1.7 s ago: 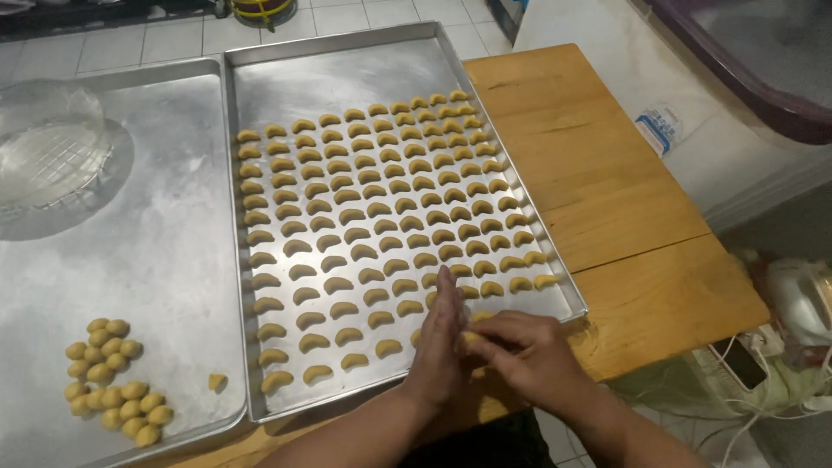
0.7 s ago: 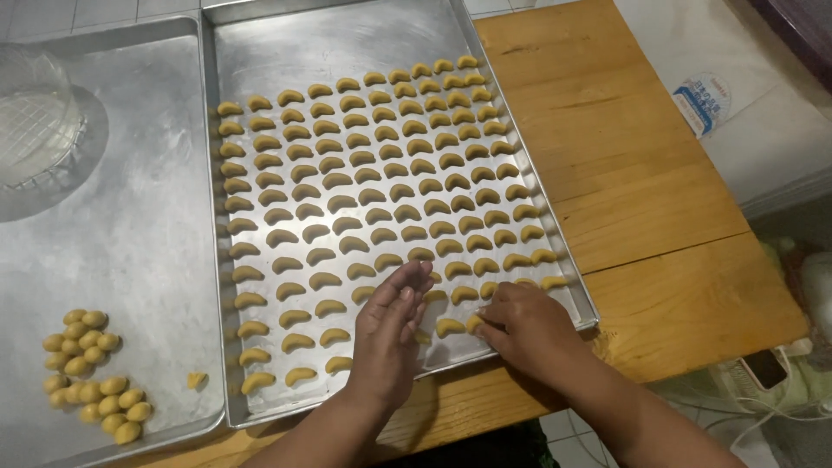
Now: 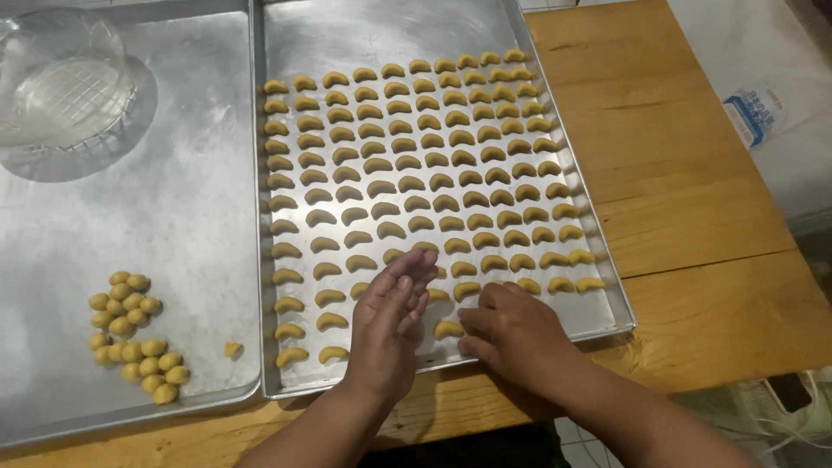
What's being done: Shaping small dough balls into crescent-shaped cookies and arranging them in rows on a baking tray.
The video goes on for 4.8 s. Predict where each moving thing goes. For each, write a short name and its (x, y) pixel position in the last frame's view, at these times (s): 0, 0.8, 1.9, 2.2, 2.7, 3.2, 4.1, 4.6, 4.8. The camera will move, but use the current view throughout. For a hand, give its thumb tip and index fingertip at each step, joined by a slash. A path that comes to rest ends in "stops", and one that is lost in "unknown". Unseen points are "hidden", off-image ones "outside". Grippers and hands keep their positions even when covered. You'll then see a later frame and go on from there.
yellow cookie dough piece: (177, 374) (177, 374) (177, 374) (177, 374) (177, 374) (177, 374) (170, 359) (152, 406) hidden
left hand: (409, 279)/(422, 252) (409, 280)/(422, 253) (413, 282)/(422, 258) (415, 282)/(422, 258) (414, 284)/(420, 257) (391, 286)/(400, 255) (48, 378)/(54, 343) (136, 328)/(218, 286) (193, 310)/(271, 281)
right hand: (464, 344)/(468, 326) (499, 328)/(504, 317) (530, 320)/(539, 311) (512, 334)/(517, 317) (538, 325)/(535, 304) (529, 335)/(529, 314) (210, 373)/(201, 367) (146, 422)/(162, 398) (203, 374)/(203, 286)

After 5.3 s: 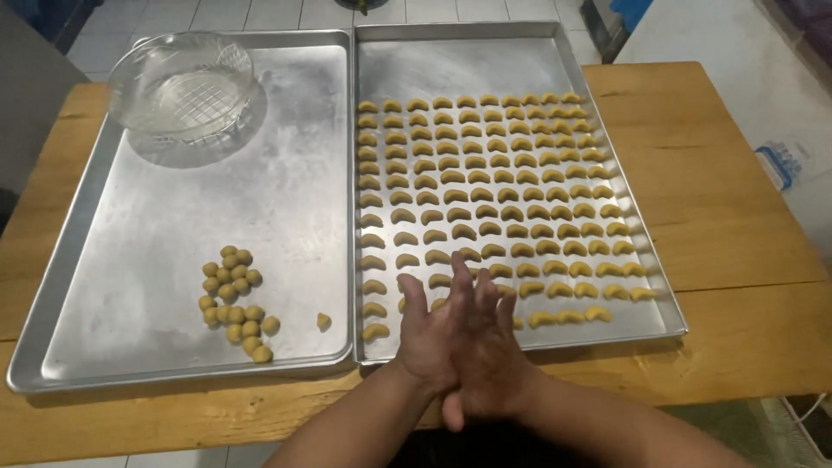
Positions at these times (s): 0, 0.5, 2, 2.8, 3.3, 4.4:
yellow cookie dough piece: hidden hidden hidden (472, 316) hidden (650, 309)
left hand: (400, 277)/(463, 257) (437, 293)/(503, 264) (415, 284)/(483, 249) (409, 271)/(481, 249) (555, 278)/(544, 243) (576, 290)/(562, 255)
right hand: (460, 431)/(454, 295) (473, 282)/(544, 236) (439, 334)/(472, 255) (479, 330)/(487, 288) (562, 339)/(561, 340) (644, 323)/(642, 304)

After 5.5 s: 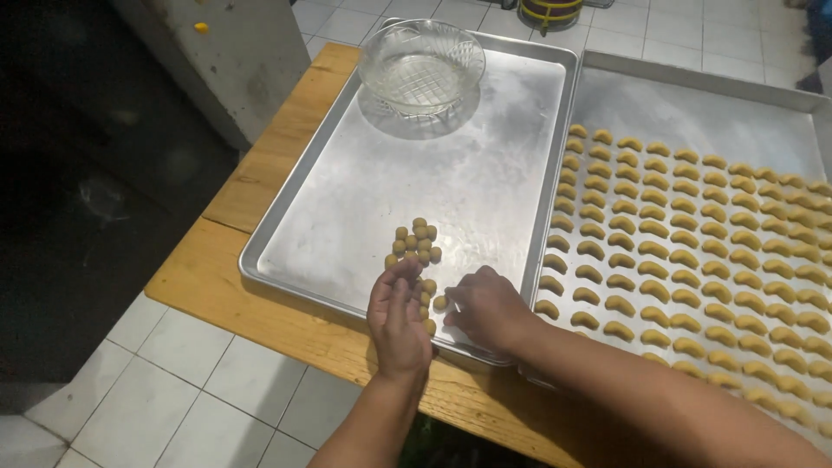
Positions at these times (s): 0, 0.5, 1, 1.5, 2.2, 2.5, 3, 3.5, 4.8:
yellow cookie dough piece: (441, 303) (486, 330) hidden hidden hidden hidden hidden hidden hidden
left hand: (398, 279)/(408, 259) (465, 264)/(514, 259) (612, 323)/(689, 293) (651, 336)/(691, 314) (617, 369)/(676, 311) (612, 305)/(691, 335) (612, 294)/(690, 315) (618, 298)/(684, 306) (623, 303)/(706, 304)
right hand: (454, 318)/(447, 300) (495, 339)/(482, 322) (663, 375)/(692, 280) (639, 437)/(703, 329) (633, 389)/(707, 310) (654, 356)/(717, 303) (623, 399)/(678, 318) (666, 349)/(741, 291) (649, 400)/(713, 312)

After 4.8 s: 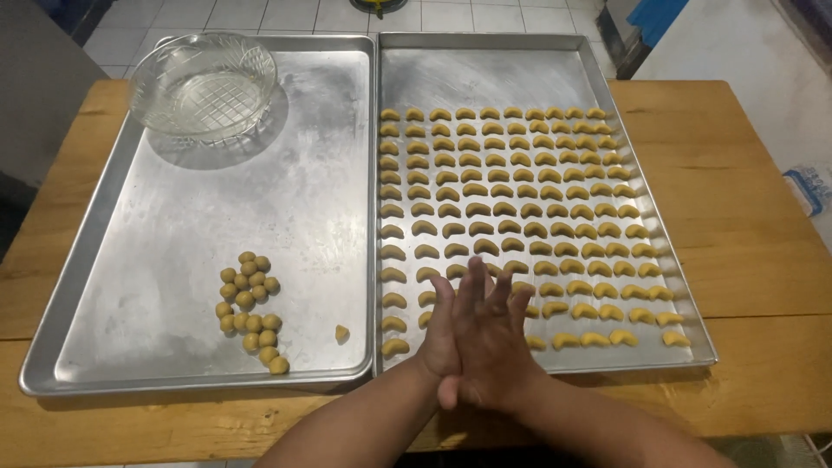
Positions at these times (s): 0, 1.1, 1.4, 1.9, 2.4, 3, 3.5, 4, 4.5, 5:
yellow cookie dough piece: hidden hidden hidden hidden hidden hidden (483, 336) (535, 364) (627, 357) (650, 339)
left hand: (431, 281)/(497, 258) (430, 287)/(486, 258) (435, 289)/(491, 261) (426, 292)/(485, 256) (428, 301)/(496, 252) (431, 301)/(507, 260) (422, 283)/(499, 263) (491, 296)/(524, 265) (612, 326)/(602, 292) (605, 325)/(605, 298)
right hand: (462, 370)/(497, 266) (457, 412)/(449, 286) (458, 325)/(500, 262) (464, 386)/(477, 281) (494, 335)/(525, 238) (485, 353)/(517, 254) (526, 338)/(525, 232) (534, 373)/(535, 353) (624, 366)/(619, 347) (649, 346)/(647, 330)

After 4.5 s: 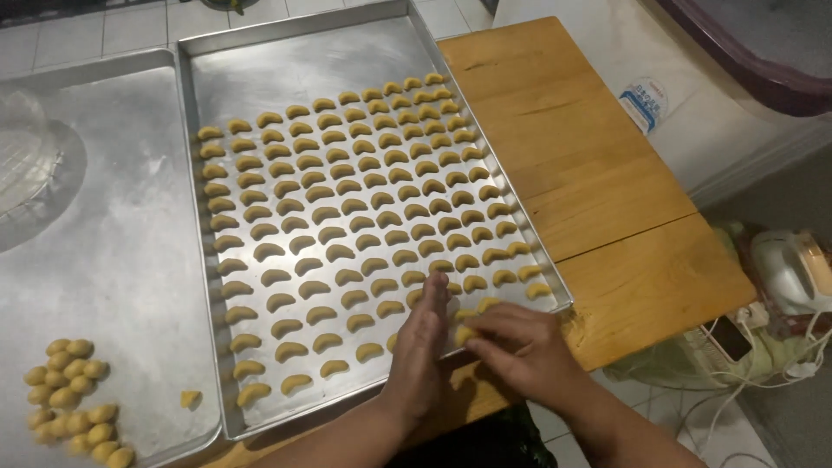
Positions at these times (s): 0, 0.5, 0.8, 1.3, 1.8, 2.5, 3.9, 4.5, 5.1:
metal baking tray of crescent cookies: (351, 195) (351, 195) (351, 195) (351, 195) (351, 195) (375, 182) (392, 219) (399, 221) (353, 161)
yellow cookie dough piece: (465, 335) (514, 298) (514, 298) (514, 299) (514, 299) hidden hidden hidden hidden
left hand: (434, 314)/(439, 273) (444, 307)/(446, 277) (440, 306)/(444, 279) (348, 313)/(356, 288) (209, 346)/(220, 323) (243, 300)/(239, 282) (271, 336)/(265, 329) (33, 378)/(66, 373) (304, 386)/(286, 348)
right hand: (470, 343)/(463, 326) (517, 304)/(513, 289) (516, 306)/(512, 286) (376, 398)/(380, 386) (349, 396)/(346, 398) (300, 370)/(318, 365) (294, 364)/(292, 358) (336, 386)/(354, 381) (429, 295)/(405, 275)

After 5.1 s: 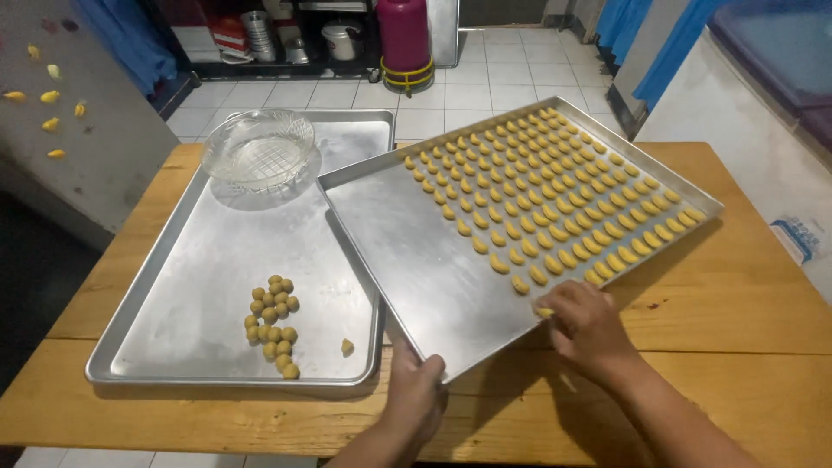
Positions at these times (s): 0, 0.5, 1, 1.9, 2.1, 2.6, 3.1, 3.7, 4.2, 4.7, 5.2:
metal baking tray of crescent cookies: (510, 211) (525, 214) (561, 227) (512, 235) stops
left hand: (443, 363)/(432, 331) (488, 395)/(477, 366) (419, 319)/(423, 325) (452, 409)/(449, 387) (317, 314)/(321, 301) (219, 313)/(227, 307) (277, 292)/(334, 277) (392, 253)/(446, 231) (386, 276)/(446, 252) (384, 273)/(448, 250) (382, 270)/(451, 250)
right hand: (553, 333)/(538, 308) (476, 358)/(466, 342) (576, 404)/(561, 385) (538, 388)/(527, 381) (434, 358)/(421, 348) (302, 341)/(296, 334) (300, 349)/(291, 331) (409, 311)/(437, 237) (423, 274)/(467, 221) (408, 325)/(438, 249) (415, 305)/(454, 241)

